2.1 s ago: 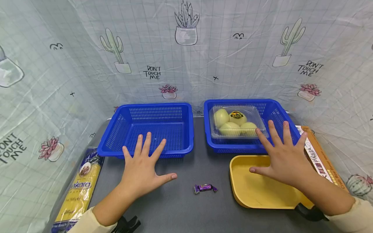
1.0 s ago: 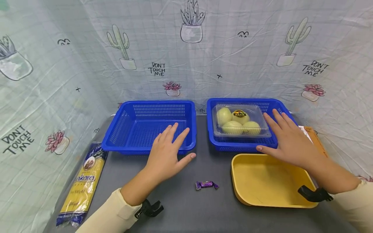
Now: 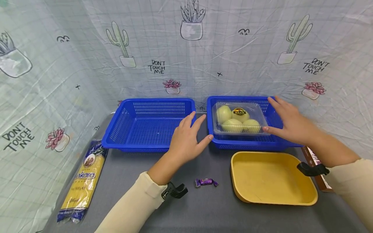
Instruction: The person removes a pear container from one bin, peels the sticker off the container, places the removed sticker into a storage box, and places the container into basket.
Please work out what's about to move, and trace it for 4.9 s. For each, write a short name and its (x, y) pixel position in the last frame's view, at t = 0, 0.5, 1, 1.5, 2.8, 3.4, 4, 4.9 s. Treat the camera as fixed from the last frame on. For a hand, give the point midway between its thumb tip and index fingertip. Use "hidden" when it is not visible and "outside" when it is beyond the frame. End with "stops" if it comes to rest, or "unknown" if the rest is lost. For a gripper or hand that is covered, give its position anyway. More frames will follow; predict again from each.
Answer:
left hand: (208, 126) (217, 123) (223, 125) (219, 127) stops
right hand: (265, 114) (264, 110) (263, 105) (262, 104) (255, 109) (254, 107) (255, 107) (260, 101)

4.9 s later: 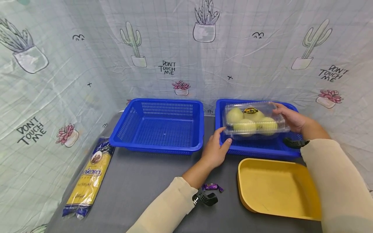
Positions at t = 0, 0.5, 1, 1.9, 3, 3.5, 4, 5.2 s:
clear plastic container of pears: (254, 118) (261, 116) (272, 118) (260, 133) (203, 149) (173, 158) (153, 178) (150, 185)
black and yellow sticker: (251, 111) (258, 106) (270, 107) (261, 120) (204, 137) (174, 147) (153, 166) (150, 175)
left hand: (227, 132) (227, 132) (226, 129) (220, 127) (163, 144) (130, 159) (109, 175) (118, 185)
right hand: (271, 106) (279, 101) (294, 104) (289, 119) (233, 136) (203, 141) (182, 159) (175, 169)

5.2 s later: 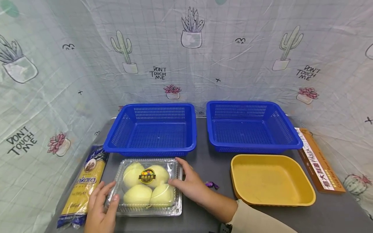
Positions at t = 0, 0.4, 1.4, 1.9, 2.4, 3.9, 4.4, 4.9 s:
black and yellow sticker: (147, 176) (147, 176) (147, 177) (144, 177) (143, 179) (203, 164) (233, 161) (248, 171)
right hand: (171, 169) (169, 170) (151, 177) (147, 177) (144, 178) (204, 157) (235, 157) (248, 165)

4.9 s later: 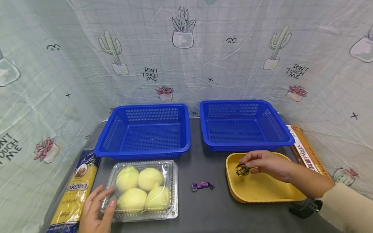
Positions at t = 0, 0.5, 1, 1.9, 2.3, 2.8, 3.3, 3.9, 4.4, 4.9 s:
black and yellow sticker: (242, 170) (247, 176) stops
left hand: (111, 194) (111, 194) (112, 194) (92, 165) (93, 154) (99, 145) (103, 143) (106, 144) stops
right hand: (243, 164) (248, 173) (250, 176) (225, 168) (202, 172) (180, 174) (169, 169) (165, 169) (163, 170) (161, 172)

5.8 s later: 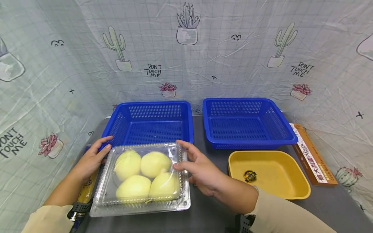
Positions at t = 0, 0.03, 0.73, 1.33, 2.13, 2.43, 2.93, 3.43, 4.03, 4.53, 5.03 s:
clear plastic container of pears: (143, 177) (144, 176) (155, 128) (152, 118) (151, 123) (150, 123) (146, 123) (142, 124) stops
right hand: (173, 152) (174, 150) (182, 110) (174, 102) (168, 107) (169, 109) (166, 111) (162, 111) (162, 113) (164, 116) (165, 112)

